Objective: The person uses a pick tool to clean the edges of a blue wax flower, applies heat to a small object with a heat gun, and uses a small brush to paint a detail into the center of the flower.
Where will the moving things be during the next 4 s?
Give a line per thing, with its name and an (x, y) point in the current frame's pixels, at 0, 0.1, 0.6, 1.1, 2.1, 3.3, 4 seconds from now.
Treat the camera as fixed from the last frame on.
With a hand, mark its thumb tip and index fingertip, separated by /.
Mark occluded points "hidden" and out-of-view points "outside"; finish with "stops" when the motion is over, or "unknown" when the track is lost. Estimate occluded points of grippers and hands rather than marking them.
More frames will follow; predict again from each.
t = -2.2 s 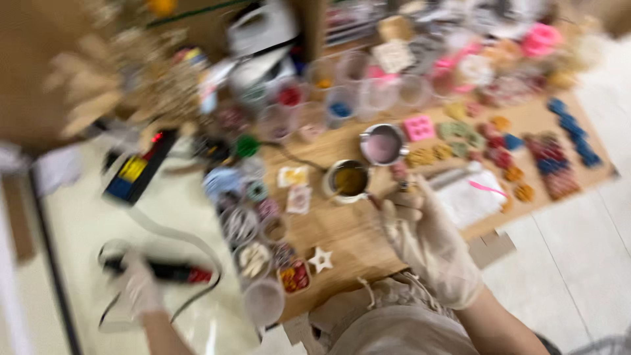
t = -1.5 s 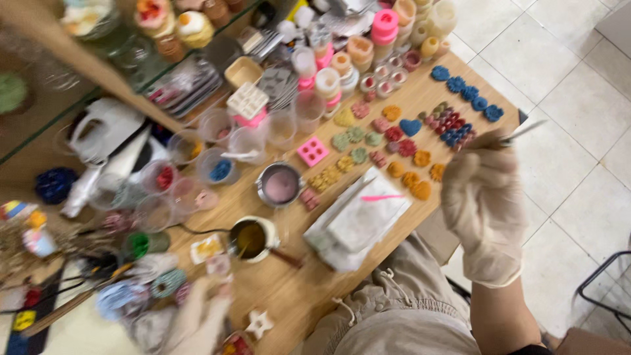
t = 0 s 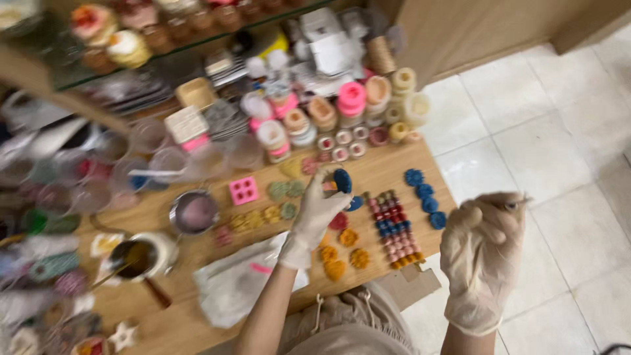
wooden-handled pick tool: (512, 205) (462, 199) (280, 238) (233, 301) outside outside outside
blue leaf-patterned wax flower: (342, 180) (301, 197) (168, 299) (125, 332) (134, 352) (136, 354) (145, 339)
left hand: (349, 198)/(344, 176) (317, 212)/(305, 181) (214, 301)/(202, 258) (207, 319)/(154, 277) (213, 353)/(174, 286) (215, 354)/(176, 292) (216, 343)/(187, 282)
right hand: (521, 201)/(519, 211) (481, 194)/(474, 203) (305, 224)/(285, 234) (260, 287)/(249, 292) outside outside outside/(154, 350)

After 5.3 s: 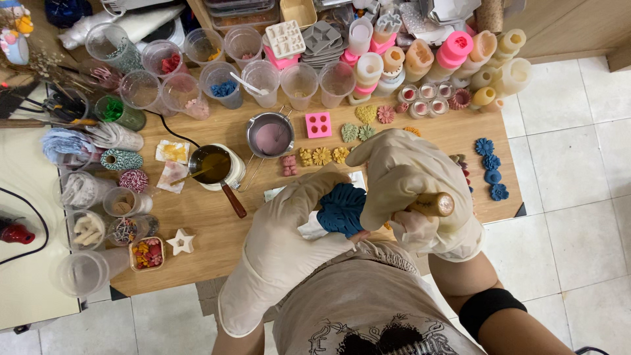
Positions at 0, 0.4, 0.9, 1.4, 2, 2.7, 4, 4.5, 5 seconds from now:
wooden-handled pick tool: (422, 204) (422, 207) (412, 211) (421, 215) (459, 215) (509, 160) (279, 86) (269, 97) (267, 99)
blue leaf-patterned wax flower: (342, 209) (342, 208) (341, 206) (342, 204) (346, 206) (270, 162) (144, 177) (144, 167) (145, 167)
left hand: (360, 237)/(342, 180) (360, 237)/(341, 180) (360, 233)/(340, 174) (363, 230)/(340, 169) (360, 231)/(347, 172) (235, 178)/(294, 140) (119, 195)/(160, 156) (120, 184)/(157, 149) (122, 184)/(159, 147)
right hand: (361, 239)/(379, 216) (374, 211)/(379, 209) (361, 228)/(370, 213) (382, 207)/(373, 209) (593, 250)/(480, 223) (585, 186)/(500, 169) (275, 81)/(271, 83) (262, 99)/(259, 96) (261, 101)/(259, 98)

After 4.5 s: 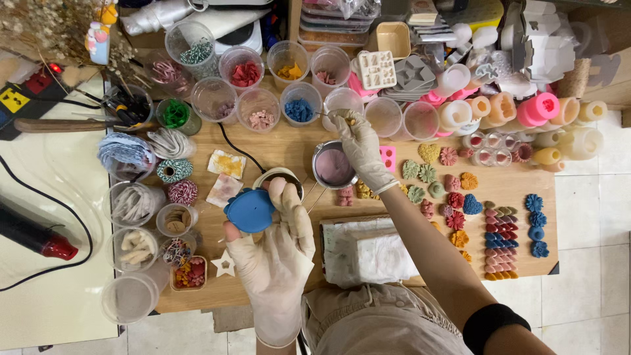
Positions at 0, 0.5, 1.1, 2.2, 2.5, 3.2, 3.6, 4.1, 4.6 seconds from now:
wooden-handled pick tool: (345, 119) (343, 121) (459, 296) (508, 319) (504, 316) (515, 314) (539, 329) (560, 306) (543, 194)
blue leaf-patterned wax flower: (250, 211) (251, 214) (377, 267) outside outside outside outside (481, 333) (430, 307)
left hand: (226, 232)/(263, 190) (230, 233)/(267, 189) (309, 258)/(361, 204) (396, 320)/(433, 241) (396, 323)/(434, 242) (397, 319)/(439, 241) (380, 305)/(438, 243) (359, 278)/(412, 236) (392, 240)/(351, 225)
right hand: (338, 120)/(334, 116) (337, 123)/(334, 118) (536, 346)/(465, 303) outside/(496, 322) outside/(485, 317) (565, 340)/(512, 302) outside/(520, 316) outside/(606, 294) (610, 203)/(561, 188)

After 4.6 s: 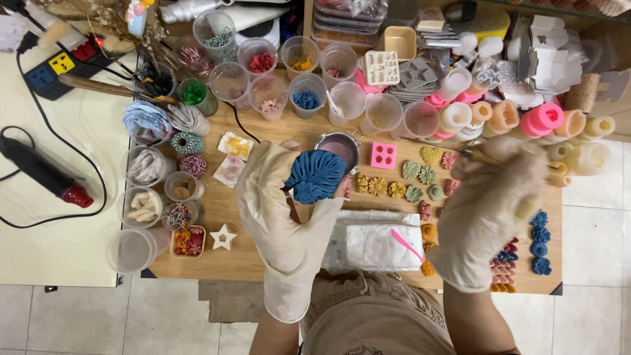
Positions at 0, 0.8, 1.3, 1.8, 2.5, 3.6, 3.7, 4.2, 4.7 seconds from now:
wooden-handled pick tool: (483, 158) (338, 121) (345, 126) (617, 239) outside hidden hidden hidden (450, 196)
blue leaf-patterned wax flower: (315, 177) (240, 181) (246, 188) (371, 217) (443, 218) (457, 230) stops
left hand: (341, 186)/(294, 154) (261, 182)/(222, 159) (272, 193)/(229, 166) (390, 234)/(378, 199) (448, 227)/(453, 210) (230, 274)/(222, 269) (224, 255)/(212, 250) (150, 227)/(153, 220) (242, 198)/(247, 195)
right hand: (536, 163)/(500, 153) (332, 122)/(329, 117) (338, 127)/(336, 119) (600, 217)/(590, 205) outside (537, 204)/(530, 212) (444, 187)/(437, 197) (323, 154)/(314, 158) (453, 208)/(451, 212)

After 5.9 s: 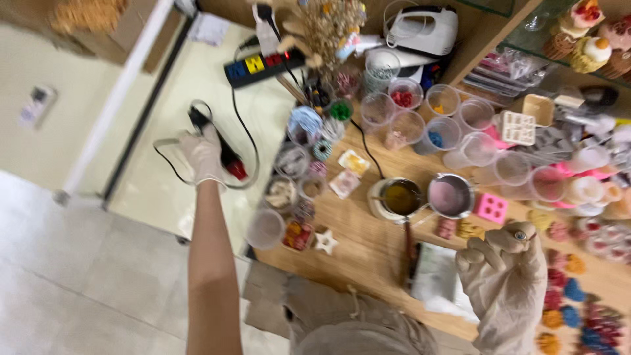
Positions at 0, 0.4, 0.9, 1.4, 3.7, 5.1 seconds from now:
black and red heat gun: (219, 146) (215, 136) (131, 133) (233, 156) hidden (212, 168)
wooden-handled pick tool: (520, 236) (393, 212) (327, 194) (370, 227) hidden (320, 212)
left hand: (210, 123)/(192, 129) (198, 115)/(201, 115) (54, 81)/(82, 78) (255, 103)/(275, 115) (359, 105)/(374, 112) (137, 121)/(166, 100)
right hand: (539, 242)/(530, 243) (411, 212)/(396, 206) (352, 188)/(333, 186) (392, 219)/(379, 221) (412, 242)/(408, 225) (340, 203)/(325, 206)

